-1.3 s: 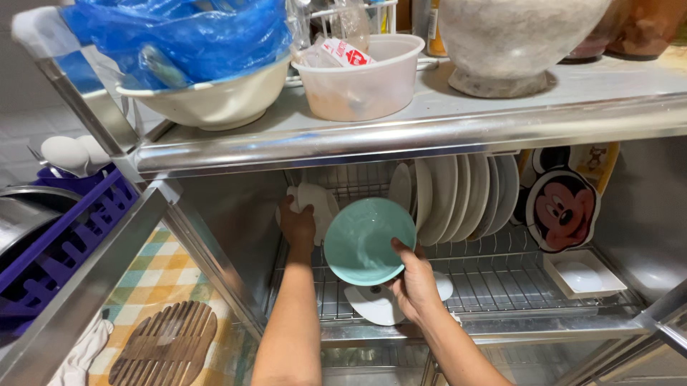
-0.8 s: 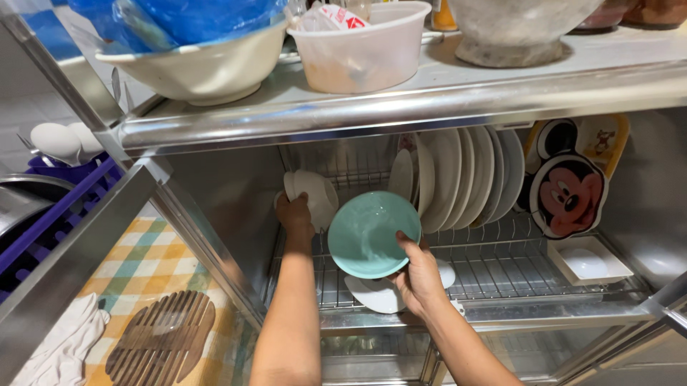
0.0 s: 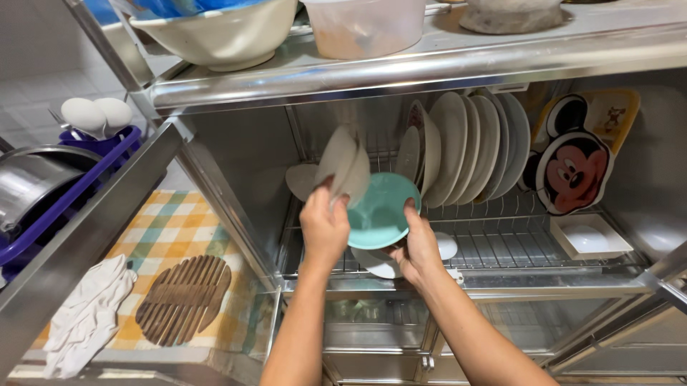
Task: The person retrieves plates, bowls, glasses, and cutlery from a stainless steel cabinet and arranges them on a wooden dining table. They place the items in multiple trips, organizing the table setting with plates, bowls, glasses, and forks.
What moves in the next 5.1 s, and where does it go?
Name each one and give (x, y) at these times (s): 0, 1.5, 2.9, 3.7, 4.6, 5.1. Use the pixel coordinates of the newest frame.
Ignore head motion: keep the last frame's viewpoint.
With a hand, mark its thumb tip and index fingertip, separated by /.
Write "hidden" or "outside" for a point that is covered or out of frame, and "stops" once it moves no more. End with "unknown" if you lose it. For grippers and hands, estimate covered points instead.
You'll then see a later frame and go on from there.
stack of white bowls: (343, 167) (413, 307) hidden hidden hidden hidden
left hand: (342, 197)/(335, 178) (366, 322)/(342, 288) unknown
right hand: (411, 200)/(391, 204) (496, 279)/(433, 280) unknown

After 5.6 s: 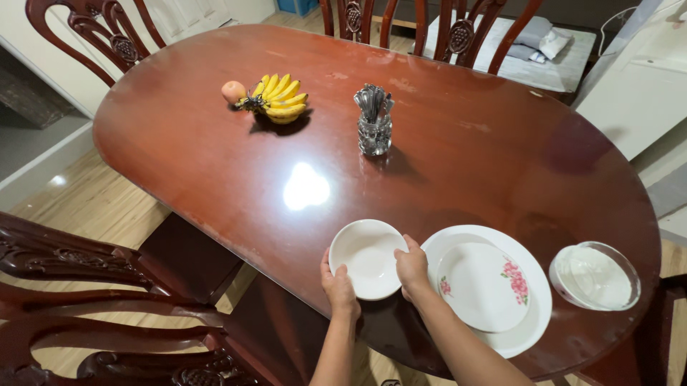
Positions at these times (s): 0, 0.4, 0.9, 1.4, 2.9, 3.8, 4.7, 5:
left hand: (344, 266)/(332, 247) (344, 268)/(336, 250) (342, 269)/(334, 252) (338, 270)/(333, 253) outside unknown

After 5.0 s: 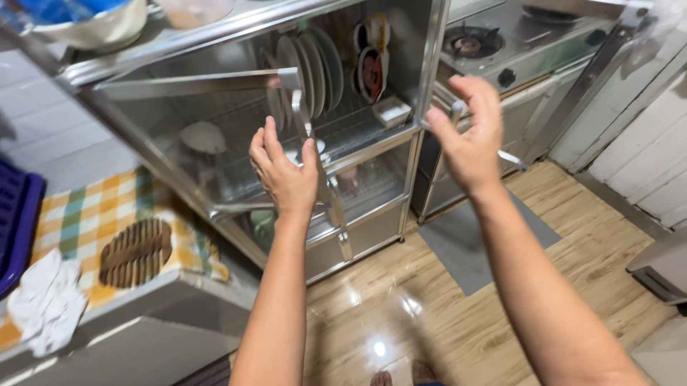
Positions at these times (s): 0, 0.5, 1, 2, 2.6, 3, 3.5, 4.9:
large metal-framed glass cabinet door: (220, 152) (202, 138) (196, 135) (203, 134) (222, 121) stops
large metal-framed glass cabinet door: (534, 77) (551, 96) (437, 103) (365, 69) stops
small metal-framed glass cabinet door: (277, 218) (277, 218) (277, 218) (277, 218) (277, 218) (275, 196) (275, 195) (265, 215)
small metal-framed glass cabinet door: (372, 180) (372, 180) (372, 180) (372, 180) (372, 180) (372, 149) (362, 148) (376, 144)
left hand: (311, 143)/(267, 117) (337, 121)/(299, 87) (333, 108)/(290, 85) (298, 103)/(283, 93) (312, 143)/(300, 135) (328, 168)/(319, 167) (317, 165)/(318, 169) (286, 267)/(270, 265)
right hand: (434, 116)/(454, 87) (623, 68)/outside (438, 129)/(459, 114) (302, 98)/(305, 91) (328, 130)/(332, 120) (332, 162)/(336, 158) (322, 158)/(327, 163) (404, 162)/(416, 162)

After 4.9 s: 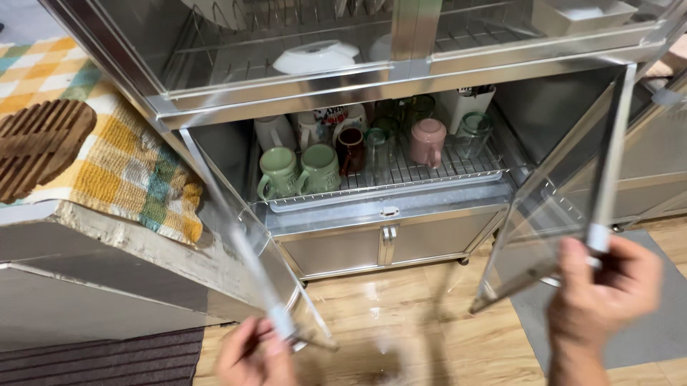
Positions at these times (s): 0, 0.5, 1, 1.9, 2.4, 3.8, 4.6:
small metal-framed glass cabinet door: (258, 252) (126, 235) stops
small metal-framed glass cabinet door: (558, 198) (579, 238) stops
tall clear glass: (378, 152) (378, 152) (378, 152) (378, 152) (367, 179) (366, 214) (319, 173)
green floral glass: (386, 133) (386, 133) (386, 133) (386, 133) (386, 133) (384, 145) (394, 151)
left hand: (273, 338)/(251, 322) (259, 337)/(235, 328) (357, 225)/(340, 201) (329, 193)/(295, 162) (357, 194)/(333, 172) (392, 235)/(376, 213) (343, 232)/(358, 200)
right hand: (571, 241)/(599, 249) (629, 288)/(668, 294) (472, 222)/(494, 205) (378, 198)/(400, 168) (364, 186)/(388, 148) (372, 159)/(389, 128) (406, 172)/(442, 137)

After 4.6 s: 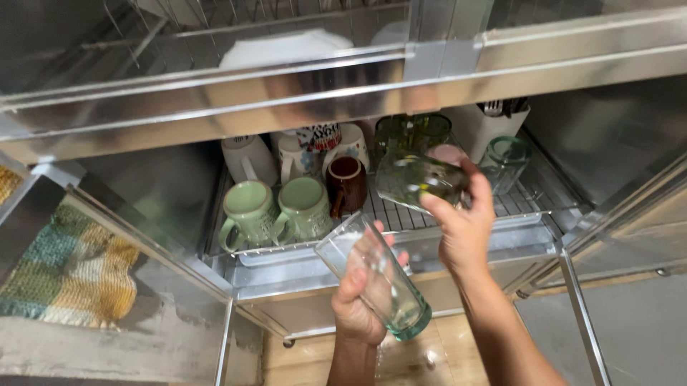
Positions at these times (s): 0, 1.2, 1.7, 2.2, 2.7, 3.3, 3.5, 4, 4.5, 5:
tall clear glass: (375, 277) (341, 274) (325, 259) outside hidden hidden hidden hidden hidden hidden
green floral glass: (422, 182) (409, 245) (399, 235) (354, 338) hidden hidden hidden hidden hidden hidden
green floral glass: (432, 131) hidden hidden (437, 266) outside hidden hidden hidden hidden hidden
left hand: (361, 272)/(372, 228) (306, 295)/(364, 243) (301, 283)/(357, 234) outside/(301, 304) unknown
right hand: (426, 197)/(467, 157) (415, 70)/(429, 46) (439, 63)/(447, 56) (492, 283)/(439, 249) outside unknown

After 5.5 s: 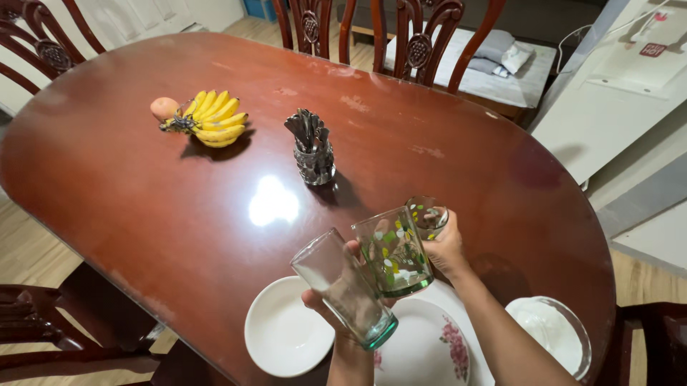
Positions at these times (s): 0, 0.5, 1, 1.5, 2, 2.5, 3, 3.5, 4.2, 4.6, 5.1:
tall clear glass: (345, 289) (348, 275) (345, 273) (343, 273) (303, 262) (329, 231) (334, 228) (326, 231) stops
green floral glass: (393, 253) (394, 233) (389, 231) (386, 236) (368, 218) (361, 230) (366, 223) (367, 222) (384, 234) stops
left hand: (303, 298)/(353, 245) (307, 284)/(354, 234) (305, 283)/(352, 232) (307, 278)/(355, 231) (282, 268)/(309, 229) (358, 234)/(316, 221) (358, 231)/(318, 221) (353, 234)/(312, 225) (340, 242)/(297, 231) (360, 230)/(328, 211) (386, 242)/(363, 218)
right hand: (409, 239)/(430, 211) (402, 242)/(421, 212) (410, 238)/(443, 197) (372, 244)/(403, 185) (362, 240)/(387, 188) (357, 250)/(373, 202) (359, 243)/(378, 203) (371, 244)/(379, 204) (379, 225)/(381, 199) (384, 216)/(388, 201) (443, 229)/(427, 219)

